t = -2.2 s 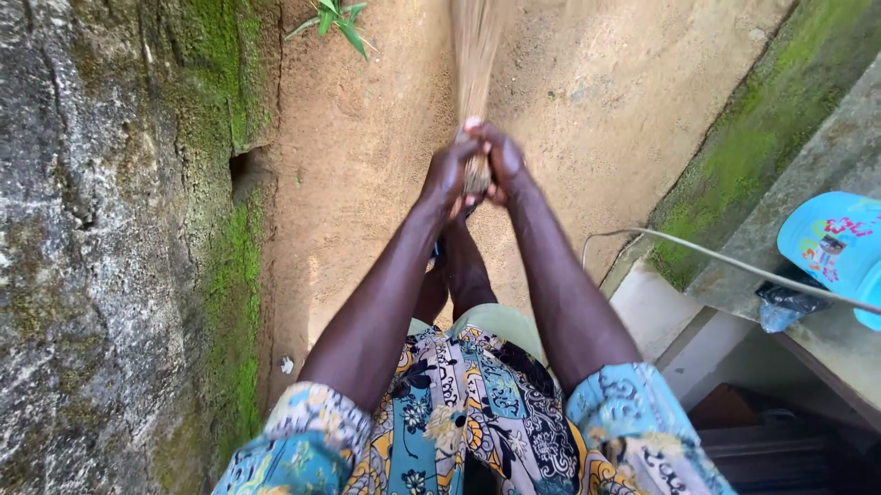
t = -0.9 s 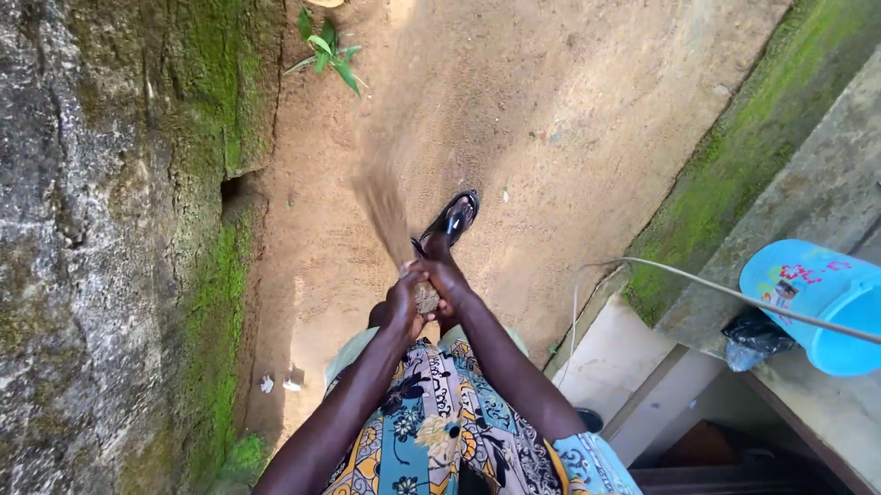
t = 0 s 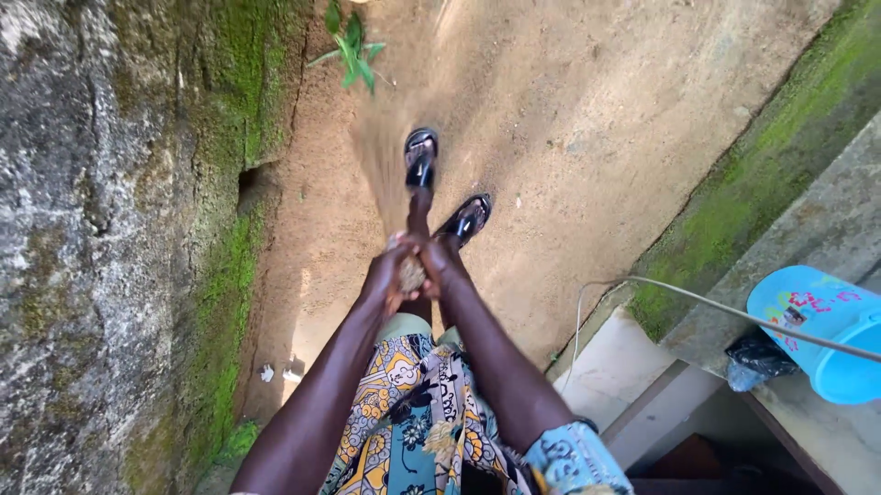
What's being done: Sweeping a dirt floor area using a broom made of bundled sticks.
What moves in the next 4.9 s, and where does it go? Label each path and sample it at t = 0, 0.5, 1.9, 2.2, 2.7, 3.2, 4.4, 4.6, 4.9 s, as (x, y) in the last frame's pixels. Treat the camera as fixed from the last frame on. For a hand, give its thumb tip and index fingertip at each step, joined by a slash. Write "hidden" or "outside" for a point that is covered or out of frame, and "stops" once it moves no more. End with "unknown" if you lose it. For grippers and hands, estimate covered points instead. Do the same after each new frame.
bundled stick broom: (390, 197) (445, 64) outside outside outside outside (521, 81) (601, 70) (550, 150)
left hand: (409, 246)/(420, 250) (461, 130)/(465, 134) (448, 25)/(456, 39) outside outside outside (537, 136)/(534, 153) (581, 133)/(573, 139) (529, 222)/(531, 227)
right hand: (404, 237)/(399, 246) (453, 123)/(438, 131) (436, 12)/(421, 40) outside outside outside (529, 142)/(508, 142) (580, 125)/(560, 118) (531, 213)/(512, 205)

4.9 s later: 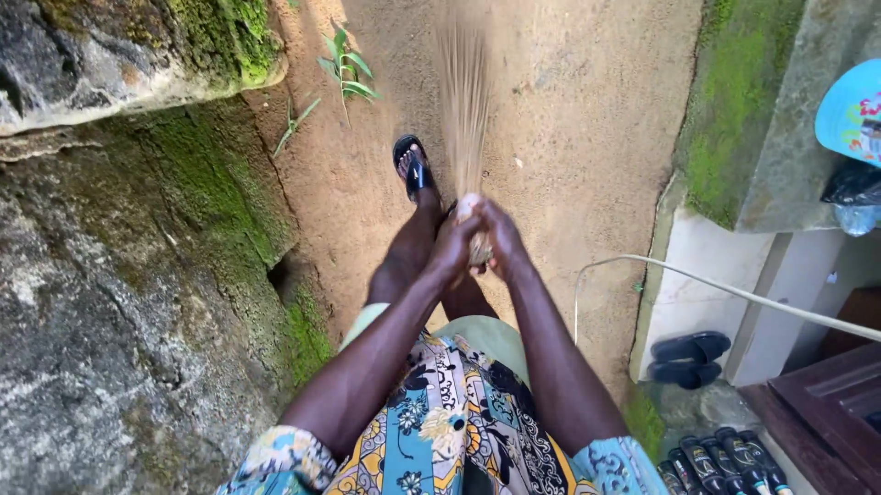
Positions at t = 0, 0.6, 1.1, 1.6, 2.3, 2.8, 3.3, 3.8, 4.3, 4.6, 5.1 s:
bundled stick broom: (465, 138) (480, 90) (489, 200) (443, 10) (466, 135) (487, 59) (508, 97) (535, 111) (537, 85) (588, 141) (544, 76)
left hand: (480, 215)/(488, 217) (482, 146)/(492, 160) (487, 254)/(499, 263) (442, 91)/(455, 109) (445, 156)/(459, 185) (438, 146)/(446, 168) (468, 140)/(477, 160) (475, 179)/(475, 191) (518, 182)/(513, 188) (524, 217)/(523, 230) (522, 182)/(525, 191)
right hand: (483, 203)/(464, 203) (486, 141)/(472, 146) (485, 242)/(472, 244) (432, 63)/(425, 85) (449, 165)/(442, 173) (444, 134)/(441, 133) (470, 140)/(464, 142) (479, 167)/(481, 165) (508, 173)/(516, 151) (532, 195)/(539, 183) (517, 164)/(523, 142)

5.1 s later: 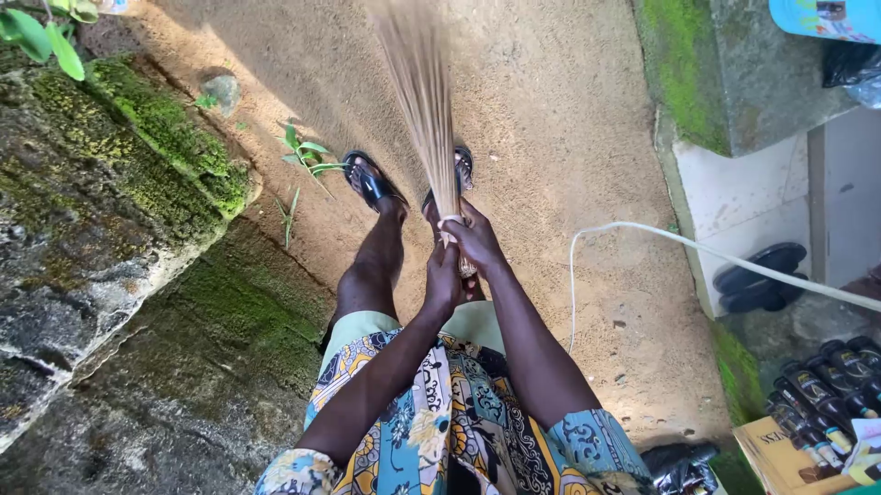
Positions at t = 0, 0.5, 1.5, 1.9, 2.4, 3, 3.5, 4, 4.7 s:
bundled stick broom: (432, 138) (530, 201) (459, 119) (474, 103) (446, 35) (419, 68) outside outside (324, 21)
left hand: (451, 243)/(462, 244) (504, 246)/(511, 262) (461, 159)/(487, 174) (466, 194)/(494, 206) (450, 118)/(479, 131) (409, 107)/(442, 118) (373, 108)/(403, 116) outside/(317, 7) (307, 33)/(341, 40)
right hand: (442, 226)/(445, 197) (508, 239)/(506, 243) (460, 151)/(461, 159) (474, 175)/(476, 171) (449, 97)/(454, 99) (417, 110)/(432, 126) (366, 76)/(388, 62) outside (354, 67)/(358, 80)

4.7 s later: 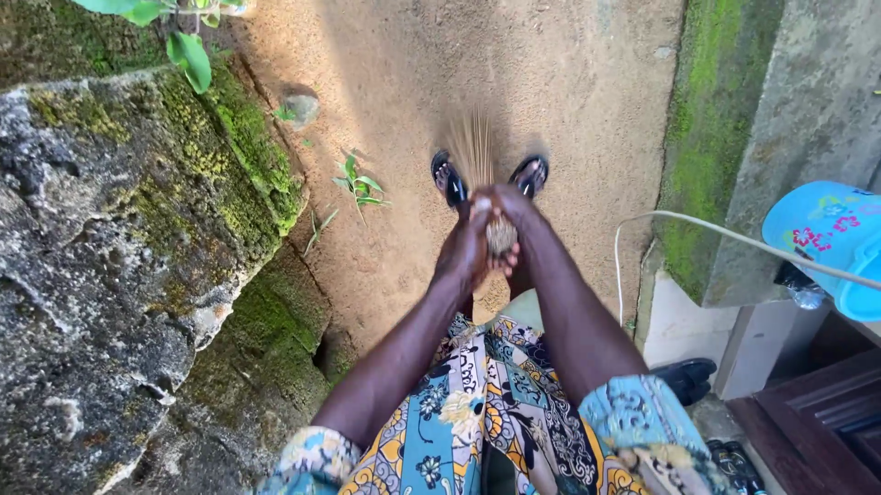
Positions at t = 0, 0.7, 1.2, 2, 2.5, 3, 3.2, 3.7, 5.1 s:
bundled stick broom: (479, 172) (443, 176) (487, 49) (461, 43) (450, 50) (381, 126) (374, 38) (319, 70) (291, 44)
left hand: (488, 209)/(507, 216) (480, 219)/(499, 226) (520, 145)/(525, 143) (500, 133)/(507, 134) (507, 101)/(513, 105) (444, 151)/(465, 147) (435, 95)/(450, 96) (381, 111)/(399, 110) (334, 118)/(357, 126)
right hand: (476, 194)/(472, 200) (462, 202)/(458, 208) (501, 107)/(498, 84) (487, 89)/(470, 82) (487, 92)/(479, 93) (424, 153)/(424, 159) (423, 81)/(414, 85) (370, 113)/(364, 102) (345, 113)/(348, 109)

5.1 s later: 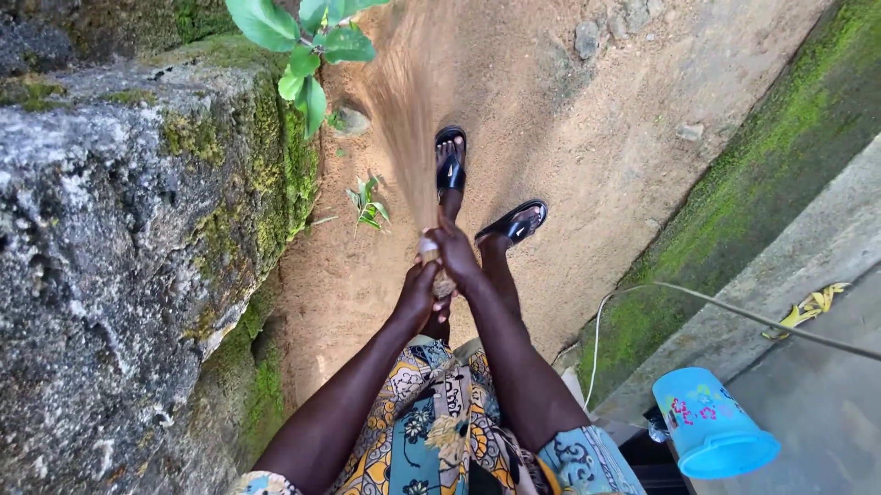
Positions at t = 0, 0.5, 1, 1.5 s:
bundled stick broom: (417, 165) (443, 103) (451, 41) outside
left hand: (439, 262)/(450, 270) (472, 212)/(477, 209) (468, 153)/(480, 165) (416, 26)/(439, 41)
right hand: (433, 232)/(429, 217) (460, 179)/(469, 150) (467, 116)/(485, 94) (385, 5)/outside

